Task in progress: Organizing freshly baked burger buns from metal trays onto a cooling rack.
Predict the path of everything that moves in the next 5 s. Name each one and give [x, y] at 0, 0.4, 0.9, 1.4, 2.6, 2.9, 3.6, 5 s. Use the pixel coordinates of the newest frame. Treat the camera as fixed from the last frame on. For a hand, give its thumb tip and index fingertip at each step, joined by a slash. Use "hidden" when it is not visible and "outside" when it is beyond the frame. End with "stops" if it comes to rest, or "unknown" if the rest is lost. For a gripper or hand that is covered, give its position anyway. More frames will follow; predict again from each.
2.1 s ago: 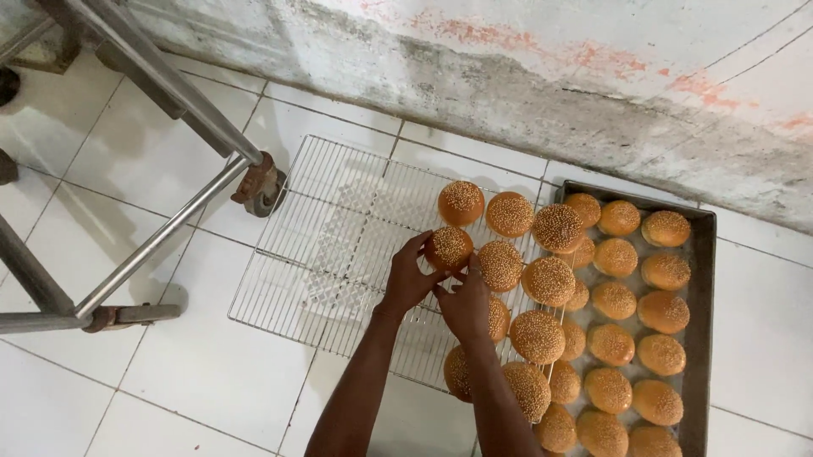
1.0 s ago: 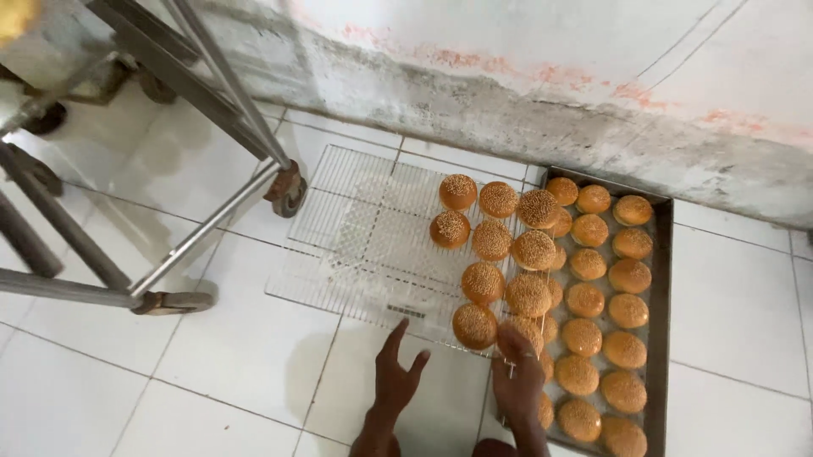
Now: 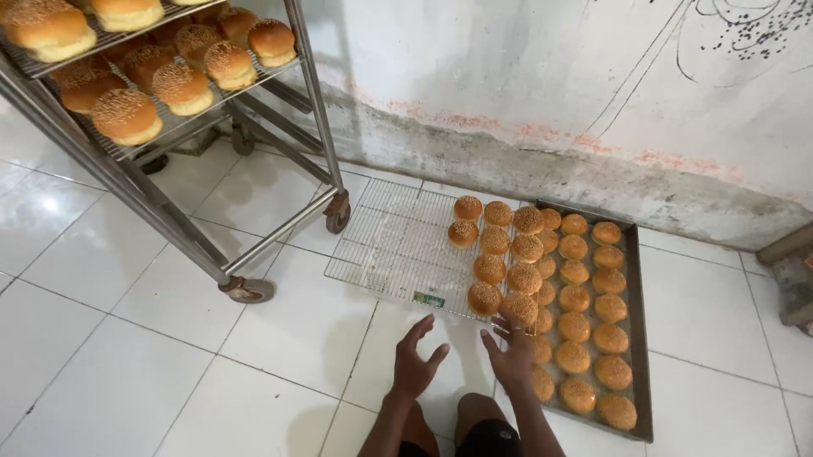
left hand: [447, 348]/[432, 316] [467, 320]/[454, 293] [474, 329]/[462, 298] [478, 334]/[469, 295] [471, 296]/[472, 276] [473, 293]/[477, 276] [476, 286]/[475, 269] [468, 256]/[461, 218]
right hand: [484, 332]/[500, 308] [504, 328]/[520, 307] [505, 326]/[522, 307] [495, 328]/[515, 306] [502, 289]/[513, 269] [481, 281]/[505, 264] [485, 276]/[510, 263] [479, 242]/[499, 221]

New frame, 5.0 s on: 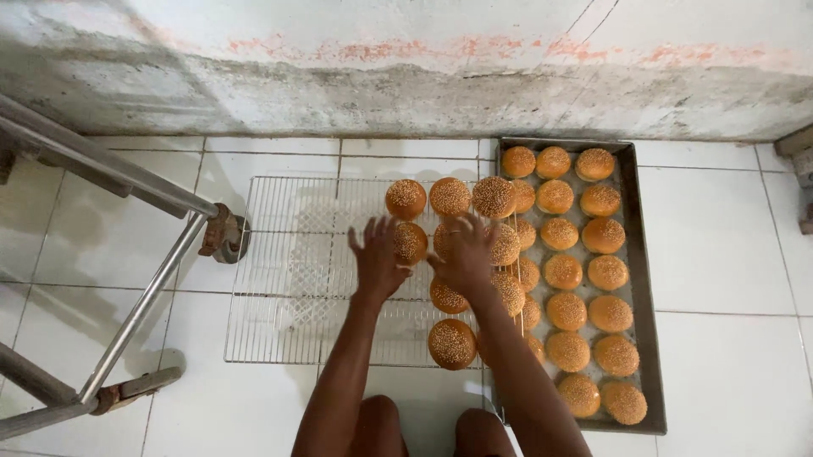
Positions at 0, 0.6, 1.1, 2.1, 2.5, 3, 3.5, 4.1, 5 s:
left hand: [414, 271]/[394, 218] [406, 268]/[388, 230] [406, 313]/[380, 272] outside outside outside outside outside/[537, 415] [524, 432]/[518, 389]
right hand: [425, 256]/[451, 215] [399, 271]/[418, 225] [421, 305]/[448, 266] outside outside outside outside [555, 450]/[581, 427] [528, 425]/[548, 397]

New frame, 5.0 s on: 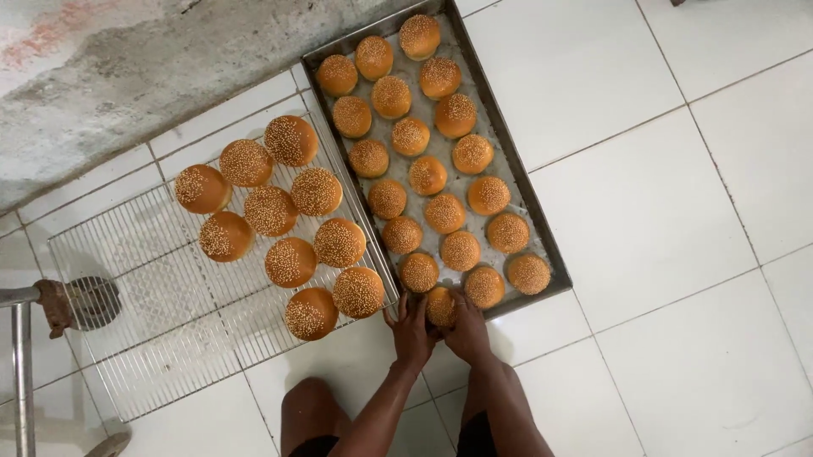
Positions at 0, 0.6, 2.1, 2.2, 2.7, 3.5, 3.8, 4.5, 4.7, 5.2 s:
pale golden sesame bun: [441, 306] [473, 303] [229, 310] [231, 302] [235, 280] [244, 273] [242, 276] [244, 283] stops
left hand: [445, 329]/[425, 294] [474, 331]/[443, 284] [240, 344]/[193, 305] [246, 331]/[196, 294] [242, 301]/[206, 274] [258, 297]/[214, 272] [261, 300]/[213, 274] [235, 338]/[191, 313] [237, 358]/[196, 328] [339, 416]/[309, 377]
right hand: [441, 323]/[451, 289] [468, 342]/[493, 287] [223, 343]/[231, 290] [219, 334]/[229, 282] [224, 311]/[231, 265] [245, 300]/[240, 269] [239, 307]/[242, 270] [247, 329]/[252, 287] [238, 358]/[240, 312] [336, 397]/[356, 358]

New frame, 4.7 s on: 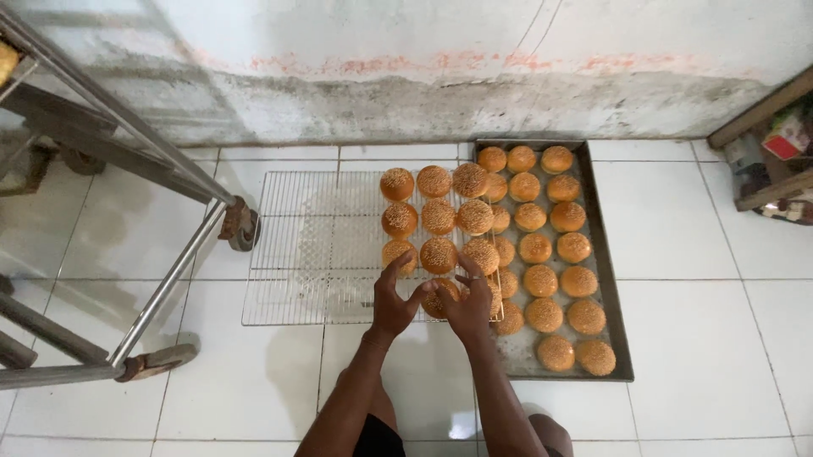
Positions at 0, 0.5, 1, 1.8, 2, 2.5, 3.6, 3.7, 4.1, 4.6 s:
golden sesame bun: [555, 353] [555, 353] [555, 353] [555, 353] [554, 343] [551, 343] [599, 346] [598, 346] [533, 350] [436, 341]
left hand: [431, 284]/[411, 253] [502, 349]/[489, 312] [561, 389]/[551, 354] [566, 365]/[552, 331] [560, 361]/[548, 327] [552, 358]/[545, 330] [594, 368]/[589, 326] [593, 371]/[587, 328] [531, 380]/[516, 337] [437, 366]/[414, 331]
right hand: [433, 284]/[457, 252] [500, 337]/[532, 311] [561, 382]/[594, 361] [558, 366]/[583, 352] [555, 362]/[580, 342] [551, 359]/[577, 340] [586, 369]/[638, 351] [583, 372]/[636, 354] [523, 374]/[566, 353] [423, 367]/[461, 334]

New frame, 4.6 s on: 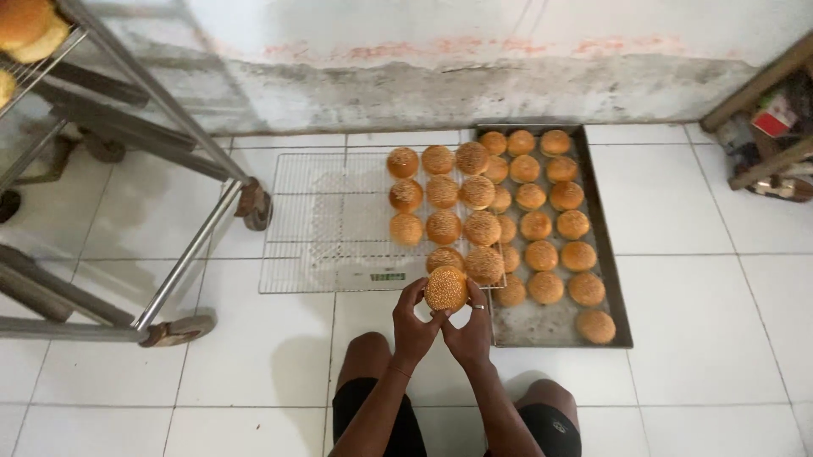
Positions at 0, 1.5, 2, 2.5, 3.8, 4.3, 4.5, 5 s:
golden sesame bun: [446, 289] [402, 265] stops
left hand: [449, 309]/[426, 278] [404, 280]/[385, 256] [404, 293]/[379, 265] [434, 331]/[415, 299] [533, 354]/[515, 310] [530, 319]/[513, 282] [526, 307]/[508, 267] [506, 300]/[495, 266]
right hand: [435, 313]/[470, 280] [396, 287]/[412, 261] [409, 302]/[427, 275] [475, 345]/[500, 323] [572, 378]/[582, 351] [541, 321]/[554, 301] [530, 307]/[542, 286] [511, 295]/[527, 274]

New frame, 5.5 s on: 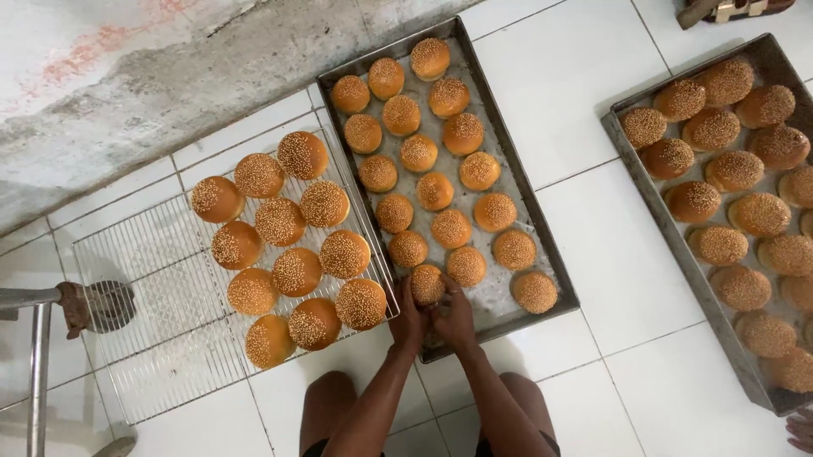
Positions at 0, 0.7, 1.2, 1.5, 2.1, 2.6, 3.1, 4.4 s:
golden sesame bun: [427, 284] [456, 300] [435, 327] [420, 355] [349, 404] outside outside [119, 257]
left hand: [430, 304]/[408, 273] [465, 325]/[435, 286] [445, 349]/[410, 313] [426, 371]/[398, 336] [366, 417]/[328, 382] outside/[237, 438] outside [174, 260]/[127, 242]
right hand: [434, 308]/[441, 274] [447, 326]/[476, 292] [431, 351]/[457, 309] [417, 377]/[441, 333] [360, 419]/[377, 372] outside/[285, 421] outside/[247, 444] [152, 265]/[160, 225]

